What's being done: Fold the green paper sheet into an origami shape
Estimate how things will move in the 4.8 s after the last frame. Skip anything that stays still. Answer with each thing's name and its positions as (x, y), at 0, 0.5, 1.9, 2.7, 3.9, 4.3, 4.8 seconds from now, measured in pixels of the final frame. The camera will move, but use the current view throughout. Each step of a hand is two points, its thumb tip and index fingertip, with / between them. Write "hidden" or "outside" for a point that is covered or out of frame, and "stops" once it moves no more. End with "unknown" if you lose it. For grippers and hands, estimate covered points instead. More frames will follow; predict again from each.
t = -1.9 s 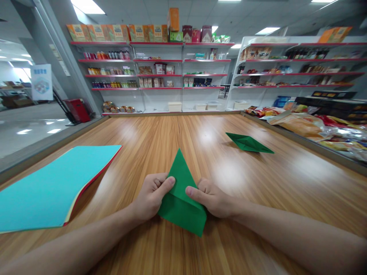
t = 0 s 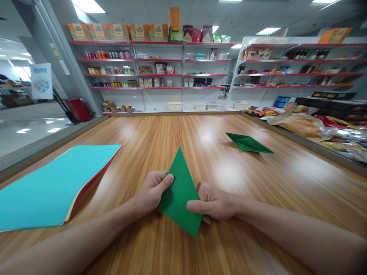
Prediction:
green folded paper: (181, 195) (191, 228) (182, 236) (182, 235) (187, 225) stops
left hand: (180, 176)/(176, 191) (193, 202)/(187, 221) (197, 207)/(186, 220) (197, 208)/(180, 217) (195, 196)/(194, 214) (195, 196)/(194, 209) (194, 195)/(195, 209)
right hand: (189, 207)/(211, 226) (196, 200)/(206, 218) (196, 178)/(206, 211) (195, 176)/(203, 208) (192, 198)/(207, 222) (191, 206)/(208, 224) (196, 199)/(206, 225)

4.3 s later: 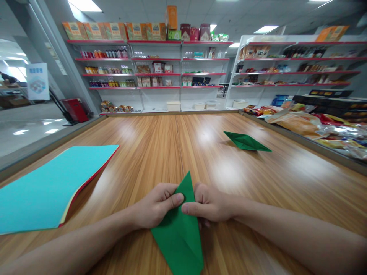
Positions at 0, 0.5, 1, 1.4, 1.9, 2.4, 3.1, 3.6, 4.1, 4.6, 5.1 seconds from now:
green folded paper: (181, 228) (181, 227) (181, 226) (181, 226) (180, 225) (180, 222) (181, 216) (179, 212) (180, 213) (180, 213) (180, 207)
left hand: (188, 198)/(188, 211) (187, 197)/(188, 211) (188, 196)/(190, 209) (187, 195)/(192, 206) (189, 201)/(193, 205) (188, 200)/(191, 203) (186, 194)/(186, 196) (185, 197)/(189, 186) (183, 198)/(187, 187) (187, 210)/(189, 184) (183, 199)/(183, 180)
right hand: (183, 208)/(203, 227) (189, 201)/(200, 228) (186, 207)/(201, 227) (184, 204)/(200, 227) (183, 206)/(203, 229) (183, 214)/(199, 228) (180, 206)/(201, 221) (188, 195)/(201, 217) (189, 199)/(201, 221) (183, 214)/(206, 216) (182, 209)/(203, 219)

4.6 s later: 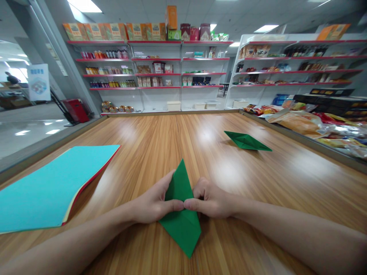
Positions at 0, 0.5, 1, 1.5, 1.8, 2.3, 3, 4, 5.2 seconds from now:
green folded paper: (182, 209) (182, 203) (179, 203) (178, 195) (176, 190) (177, 198) (177, 225) (170, 245) (178, 225)
left hand: (188, 206)/(190, 181) (184, 196)/(185, 177) (183, 196)/(181, 182) (183, 187)/(178, 176) (183, 182)/(176, 172) (177, 166)/(170, 189) (186, 186)/(173, 210) (187, 216)/(161, 220) (183, 203)/(176, 215)
right hand: (185, 210)/(206, 212) (183, 205)/(204, 215) (185, 208)/(204, 221) (182, 201)/(202, 217) (186, 197)/(207, 214) (189, 203)/(209, 216) (189, 210)/(205, 229) (187, 201)/(206, 224) (188, 181)/(201, 204)

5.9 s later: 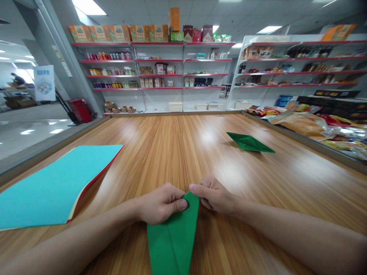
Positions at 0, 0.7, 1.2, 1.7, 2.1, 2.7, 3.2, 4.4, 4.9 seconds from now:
green folded paper: (174, 238) (184, 226) (182, 218) (179, 210) (179, 204) (178, 200) (178, 201) (186, 219) (185, 225)
left hand: (193, 206)/(174, 214) (192, 185)/(189, 202) (188, 179)/(184, 194) (181, 172)/(176, 188) (180, 169)/(174, 185) (179, 166)/(174, 182) (181, 166)/(173, 183) (193, 178)/(184, 194) (195, 184)/(188, 201)
right hand: (190, 185)/(209, 207) (192, 185)/(203, 214) (189, 197)/(204, 223) (186, 199)/(199, 228) (186, 202)/(201, 231) (187, 206)/(201, 235) (190, 213)/(210, 241) (195, 215)/(217, 235) (194, 212)/(213, 231)

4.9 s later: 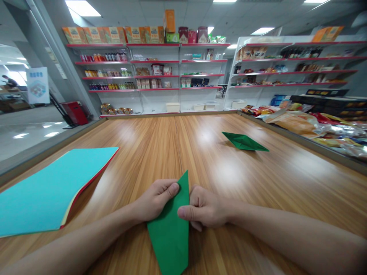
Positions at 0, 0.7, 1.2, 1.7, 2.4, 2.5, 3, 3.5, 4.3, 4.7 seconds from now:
green folded paper: (171, 228) (169, 236) (167, 237) (166, 240) (166, 240) (165, 240) (165, 239) (167, 233) (168, 224) (169, 218)
left hand: (182, 186)/(177, 202) (185, 195)/(185, 214) (186, 197)/(188, 215) (184, 198)/(184, 217) (184, 199)/(177, 217) (184, 199)/(179, 218) (183, 197)/(182, 216) (181, 192)/(179, 210) (178, 182)/(171, 198) (175, 177)/(167, 193)
right hand: (180, 214)/(200, 232) (182, 204)/(199, 224) (182, 196)/(198, 223) (183, 186)/(199, 214) (184, 180)/(197, 209) (184, 184)/(196, 212) (181, 198)/(195, 225) (177, 204)/(190, 230) (174, 213)/(189, 241) (175, 220)/(194, 247)

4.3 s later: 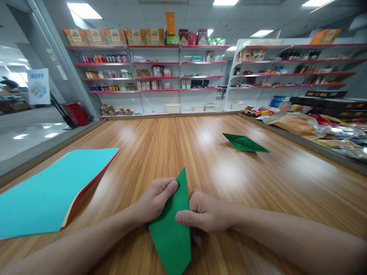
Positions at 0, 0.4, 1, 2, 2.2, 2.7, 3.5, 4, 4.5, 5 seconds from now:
green folded paper: (171, 225) (173, 219) (170, 211) (168, 209) (173, 217) (173, 224) (172, 235) (173, 233) (178, 230) (178, 220)
left hand: (181, 183)/(174, 199) (179, 178)/(170, 194) (175, 174)/(168, 191) (173, 171)/(165, 188) (177, 175)/(167, 193) (181, 184)/(172, 199) (187, 194)/(180, 211) (188, 191)/(190, 209) (187, 193)/(183, 208) (181, 185)/(177, 200)
right hand: (178, 214)/(193, 242) (179, 221)/(197, 247) (178, 228)/(198, 251) (180, 231)/(198, 251) (180, 225)/(197, 245) (179, 213)/(196, 234) (182, 196)/(196, 220) (184, 180)/(199, 205) (189, 171)/(201, 193) (183, 179)/(194, 201)

